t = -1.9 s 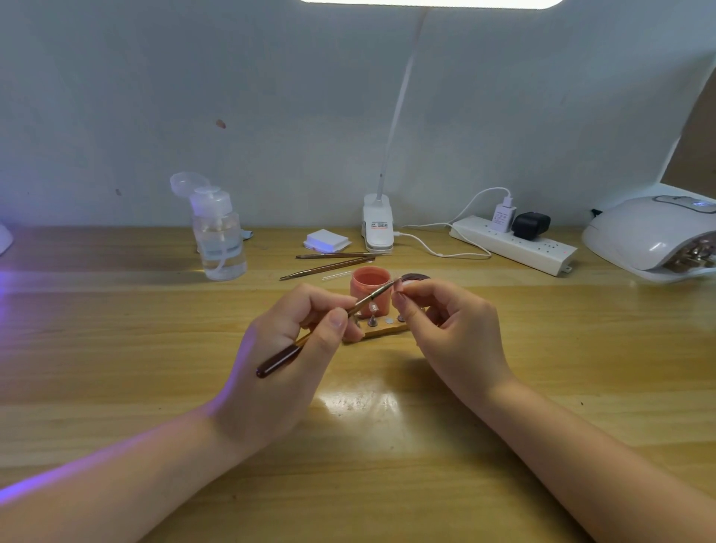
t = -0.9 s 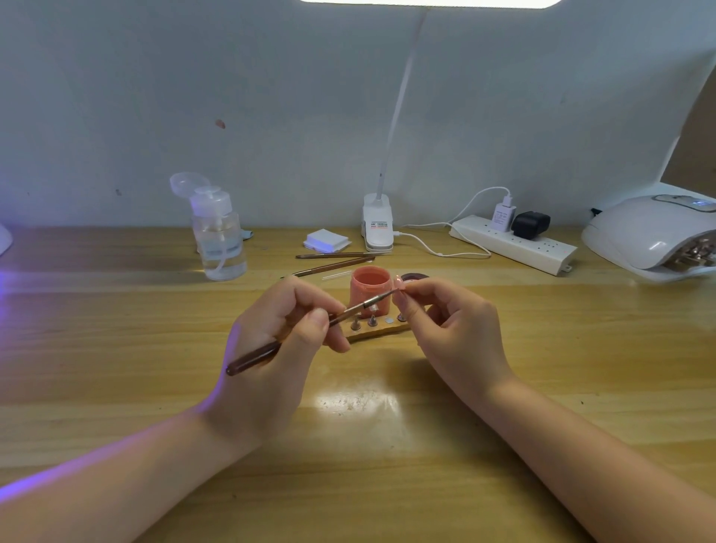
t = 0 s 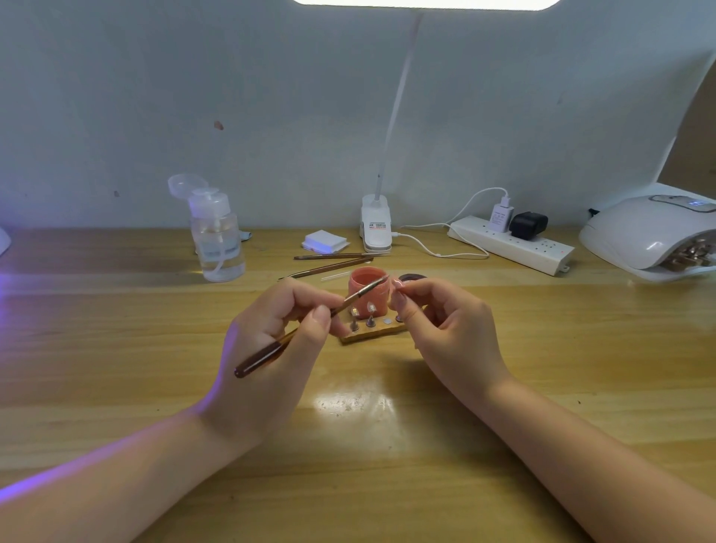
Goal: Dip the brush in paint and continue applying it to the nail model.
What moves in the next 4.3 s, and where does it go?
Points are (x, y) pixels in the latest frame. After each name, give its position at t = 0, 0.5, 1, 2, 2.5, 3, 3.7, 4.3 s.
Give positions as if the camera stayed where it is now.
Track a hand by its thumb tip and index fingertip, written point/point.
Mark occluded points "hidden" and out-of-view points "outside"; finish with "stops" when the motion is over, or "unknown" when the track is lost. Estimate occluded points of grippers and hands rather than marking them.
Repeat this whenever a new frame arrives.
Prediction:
brown-handled nail brush: (312, 325) (322, 324) (316, 318) (319, 323) (325, 324) (326, 323) (330, 322) (332, 329)
left hand: (326, 307)/(344, 303) (342, 308)/(355, 304) (327, 301)/(347, 294) (332, 308)/(351, 302) (341, 311)/(359, 302) (342, 316)/(363, 299) (347, 315)/(368, 297) (352, 324)/(371, 307)

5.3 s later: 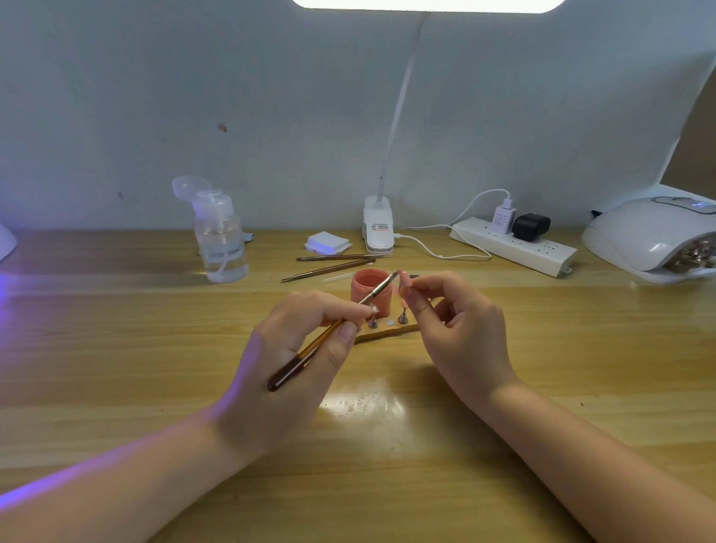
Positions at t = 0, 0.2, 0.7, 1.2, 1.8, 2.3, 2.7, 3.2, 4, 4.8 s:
brown-handled nail brush: (333, 329) (335, 330) (315, 320) (310, 314) (314, 317) (313, 318) (313, 316) (312, 315) (325, 245) (324, 230)
nail tip on metal stand: (405, 281) (405, 281) (410, 282) (397, 288) (391, 314) stops
nail tip on metal stand: (373, 321) (373, 321) (373, 321) (373, 321) (373, 321) (373, 321) (371, 314) (367, 319) (379, 306) (384, 304)
left hand: (351, 321)/(371, 307) (352, 322)/(374, 309) (333, 312)/(352, 299) (323, 308)/(341, 295) (333, 309)/(345, 298) (329, 308)/(345, 299) (330, 306)/(344, 298) (326, 307)/(343, 297) (336, 234)/(345, 254) (329, 230)/(331, 237)
right hand: (403, 293)/(402, 285) (404, 294)/(402, 285) (409, 288)/(407, 281) (393, 299)/(392, 297) (387, 308)/(391, 311) (371, 318)/(380, 329) (366, 315)/(369, 319) (368, 314)/(374, 325) (382, 316)/(379, 310) (383, 313)/(379, 307)

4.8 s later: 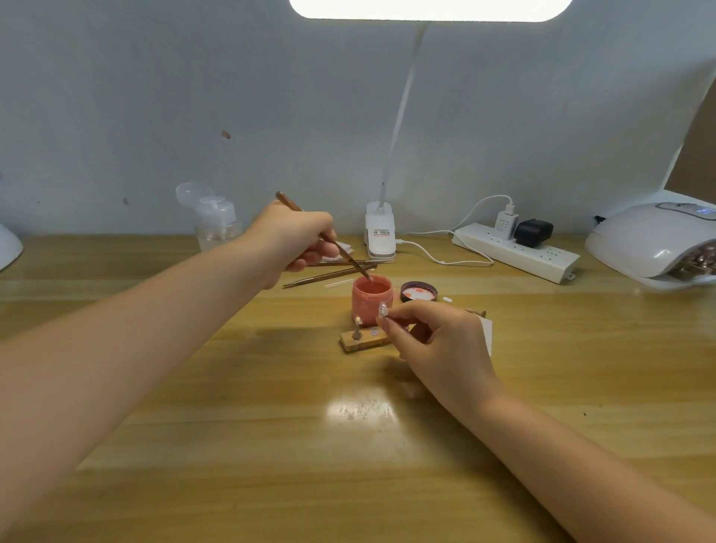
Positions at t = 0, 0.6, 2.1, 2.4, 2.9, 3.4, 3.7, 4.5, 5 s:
brown-handled nail brush: (326, 236) (301, 253) (315, 307) (319, 317) (318, 316) (327, 330) (332, 334) stops
nail tip on metal stand: (383, 313) (391, 305) (402, 295) stops
left hand: (331, 237)/(332, 243) (302, 241)/(319, 251) (328, 295)/(343, 290) (333, 302)/(347, 300) (334, 304)/(348, 295) (346, 320)/(357, 309) (352, 325)/(362, 309) (350, 318)/(364, 303) (354, 324)/(366, 307)
right hand: (384, 321)/(380, 314) (392, 312)/(386, 305) (398, 305)/(399, 297) (398, 305)/(400, 294) stops

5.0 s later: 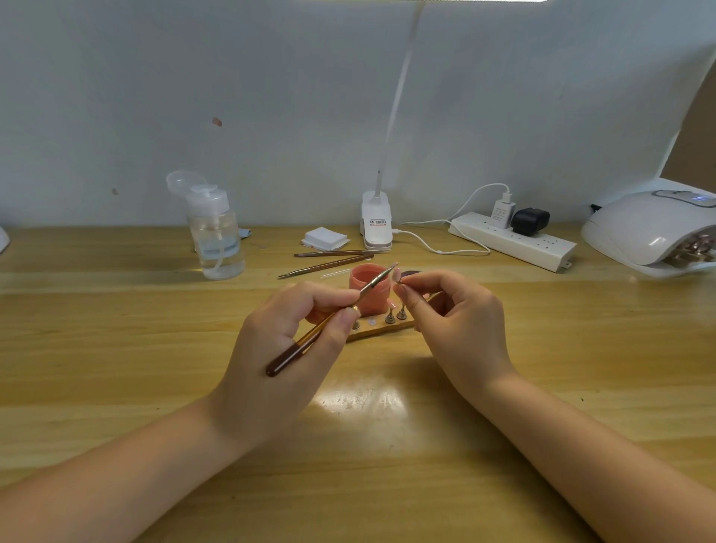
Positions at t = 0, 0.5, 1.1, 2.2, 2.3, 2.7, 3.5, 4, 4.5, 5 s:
brown-handled nail brush: (331, 318) (330, 329) (331, 324) (329, 329) (329, 325) (332, 328) (325, 340) (331, 331) (337, 326) (329, 335)
left hand: (352, 312)/(364, 295) (350, 317)/(364, 308) (354, 317)/(367, 311) (346, 318)/(358, 309) (345, 315)/(357, 304) (349, 317)/(361, 306) (342, 322)/(357, 320) (346, 316)/(363, 310) (355, 318)/(365, 307) (345, 319)/(359, 315)

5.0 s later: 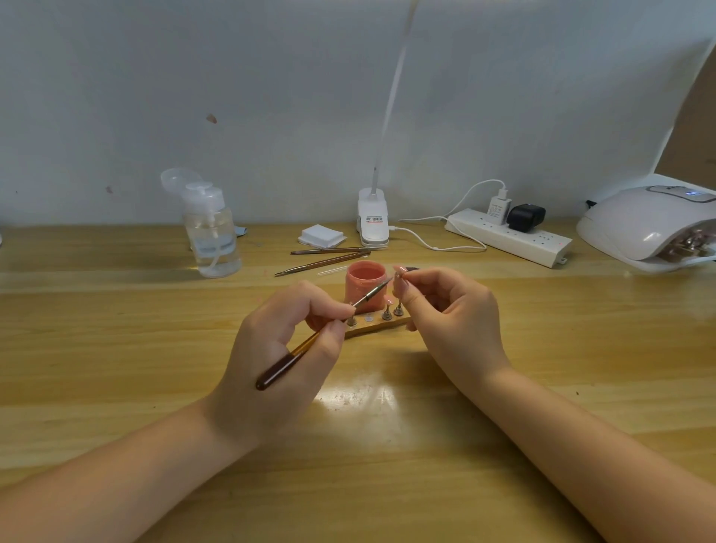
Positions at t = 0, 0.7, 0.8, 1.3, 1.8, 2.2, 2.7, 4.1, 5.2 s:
brown-handled nail brush: (326, 331) (328, 333) (326, 337) (333, 340) (329, 320) (320, 313) (330, 323) (327, 323) (333, 324)
left hand: (341, 316)/(355, 312) (343, 318)/(359, 312) (340, 322)/(354, 319) (349, 323)/(361, 320) (346, 308)/(359, 296) (337, 303)/(350, 290) (347, 312)/(360, 301) (344, 312)/(358, 304) (351, 316)/(364, 307)

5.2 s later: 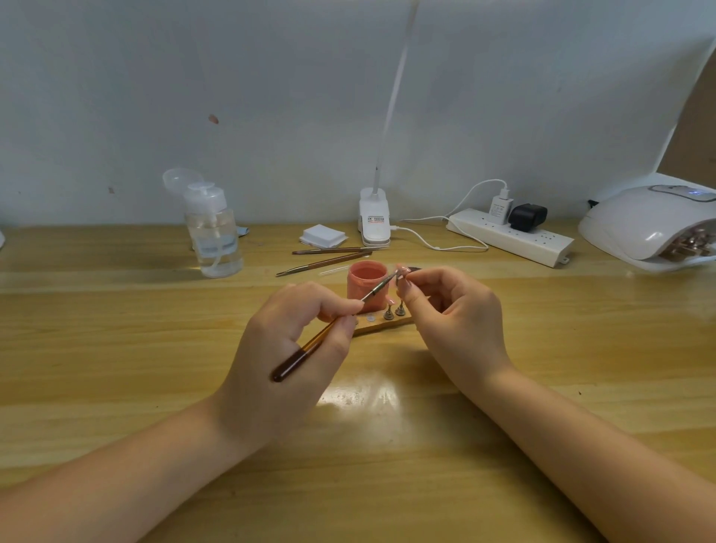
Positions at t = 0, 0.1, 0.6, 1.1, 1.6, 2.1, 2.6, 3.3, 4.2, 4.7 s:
brown-handled nail brush: (336, 324) (334, 322) (343, 328) (315, 304) (308, 304) (308, 300) (309, 300) (304, 282) (361, 236) (302, 214)
nail tip on metal stand: (402, 273) (401, 273) (403, 272) (398, 272) (381, 269) (363, 307) (370, 307) stops
nail tip on metal stand: (353, 316) (353, 316) (353, 316) (353, 316) (353, 316) (353, 316) (352, 311) (373, 314) (375, 302) (378, 298)
left hand: (353, 315)/(366, 307) (351, 311)/(364, 301) (361, 321)/(374, 306) (331, 293)/(340, 285) (322, 290)/(333, 282) (321, 289)/(330, 282) (321, 290)/(330, 281) (320, 270)/(326, 274) (363, 233)/(361, 246) (299, 200)/(306, 212)
right hand: (399, 284)/(400, 279) (402, 283)/(400, 277) (403, 283)/(403, 277) (403, 281)/(399, 269) (384, 270)/(384, 279) (367, 306)/(370, 314) (344, 309)/(353, 315) (373, 321)/(372, 317) (378, 311)/(376, 304) (381, 305)/(377, 296)

